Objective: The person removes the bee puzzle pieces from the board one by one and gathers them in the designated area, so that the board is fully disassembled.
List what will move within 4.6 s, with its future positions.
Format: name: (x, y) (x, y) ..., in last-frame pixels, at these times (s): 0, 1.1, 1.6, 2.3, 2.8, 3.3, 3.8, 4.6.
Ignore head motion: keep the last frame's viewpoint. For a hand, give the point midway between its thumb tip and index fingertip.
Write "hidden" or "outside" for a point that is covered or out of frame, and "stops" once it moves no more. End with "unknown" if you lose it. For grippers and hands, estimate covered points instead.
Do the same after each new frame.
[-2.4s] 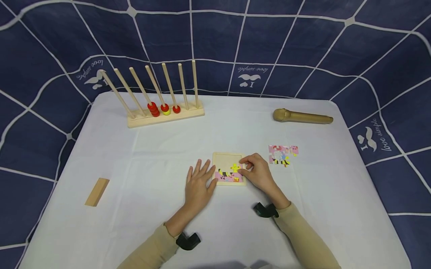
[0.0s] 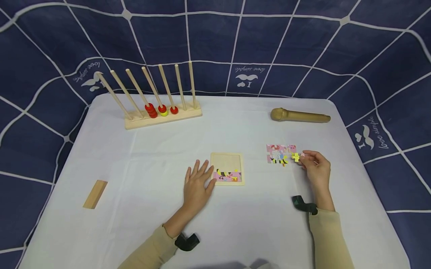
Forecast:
right hand: (303, 155) (299, 157) (298, 157) (274, 154) (230, 165) (218, 174) stops

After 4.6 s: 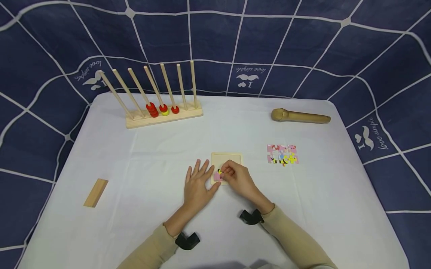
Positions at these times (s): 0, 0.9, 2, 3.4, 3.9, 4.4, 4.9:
pink corner puzzle piece with bee stripe: (218, 176) (268, 161) (273, 169) stops
right hand: (219, 176) (269, 159) (275, 168) (238, 171) (227, 175) (227, 178) (228, 179)

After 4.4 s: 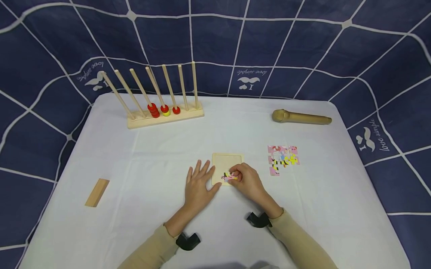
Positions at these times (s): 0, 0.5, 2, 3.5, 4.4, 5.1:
edge puzzle piece with striped bee body: (228, 176) (227, 177) (289, 168) (282, 170) stops
right hand: (227, 179) (228, 180) (294, 168) (289, 165) (236, 174) (238, 178)

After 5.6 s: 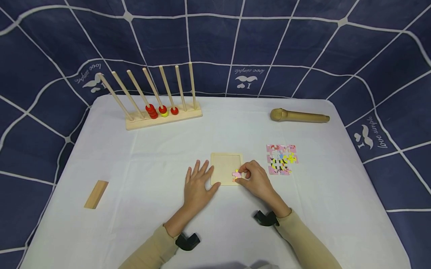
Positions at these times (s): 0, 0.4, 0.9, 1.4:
pink corner puzzle piece with orange patch: (237, 176) (235, 177) (261, 168) (298, 169)
right hand: (236, 178) (236, 177) (263, 168) (302, 167)

